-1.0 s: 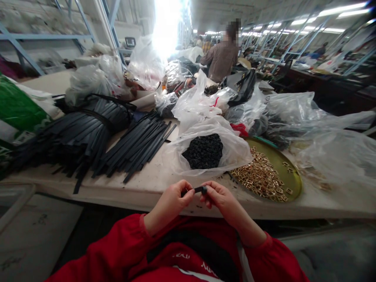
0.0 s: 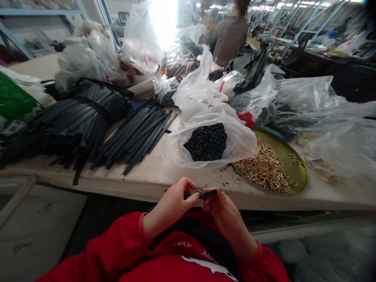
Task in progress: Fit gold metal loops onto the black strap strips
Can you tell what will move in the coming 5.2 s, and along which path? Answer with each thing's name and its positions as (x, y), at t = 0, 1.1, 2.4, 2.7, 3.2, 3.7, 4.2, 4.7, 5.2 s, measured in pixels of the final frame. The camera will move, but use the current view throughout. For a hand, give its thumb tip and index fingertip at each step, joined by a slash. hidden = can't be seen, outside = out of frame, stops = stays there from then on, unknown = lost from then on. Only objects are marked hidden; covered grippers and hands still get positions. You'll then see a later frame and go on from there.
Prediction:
black strap strip: (200, 195) (194, 207) (198, 221) (198, 223) (190, 178) (190, 173) (184, 170) stops
black strap strip: hidden hidden hidden hidden hidden hidden (177, 167) (179, 190) (179, 185)
small black keeper loop: (204, 195) (199, 213) hidden hidden hidden hidden hidden hidden hidden
left hand: (198, 194)/(195, 190) (200, 208)/(198, 204) (201, 220)/(200, 217) (198, 226)/(197, 234) (185, 178)/(181, 178) (147, 142)/(144, 142) (160, 174)/(172, 162) (188, 184)/(193, 179) (187, 180)/(192, 176)
right hand: (220, 188)/(205, 193) (202, 215)/(208, 215) (203, 218)/(203, 219) (208, 215)/(200, 210) (215, 177)/(215, 179) (215, 173)/(218, 172) (224, 174)/(218, 168) (215, 150)/(214, 150) (213, 152)/(213, 153)

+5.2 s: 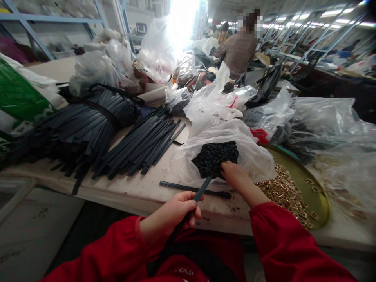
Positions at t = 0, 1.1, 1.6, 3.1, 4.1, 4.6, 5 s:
black strap strip: (188, 211) (197, 251) outside (202, 214) (206, 221) (204, 230) (204, 237)
small black keeper loop: hidden (222, 226) (215, 229) (211, 222) (211, 227) (207, 230) (209, 236)
left hand: (198, 206)/(203, 200) (210, 251)/(230, 277) outside (209, 222)/(210, 223) (205, 225)/(202, 227) (201, 232)/(197, 241) (205, 241)/(203, 252)
right hand: (224, 170)/(223, 171) (229, 206)/(215, 212) (218, 214)/(211, 218) (216, 221)/(214, 220) (213, 228)/(211, 227) (214, 230)/(213, 231) (214, 232)/(214, 227)

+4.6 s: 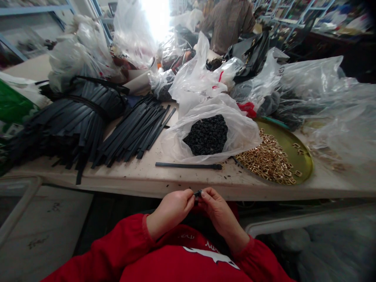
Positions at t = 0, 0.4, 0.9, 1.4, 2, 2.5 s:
black strap strip: (196, 195) (196, 200) (200, 182) (201, 178) (202, 180) (200, 189)
gold metal loop: hidden hidden hidden hidden (219, 175) (211, 183)
left hand: (194, 197)/(191, 205) (196, 202)/(197, 212) (198, 183)/(196, 192) (198, 180)/(198, 191) (201, 182)/(199, 189) (199, 192)/(199, 200)
right hand: (203, 193)/(204, 195) (204, 195)/(204, 192) (220, 174)/(216, 172) (239, 157)/(239, 157) (218, 174)/(222, 180) (211, 183)/(211, 181)

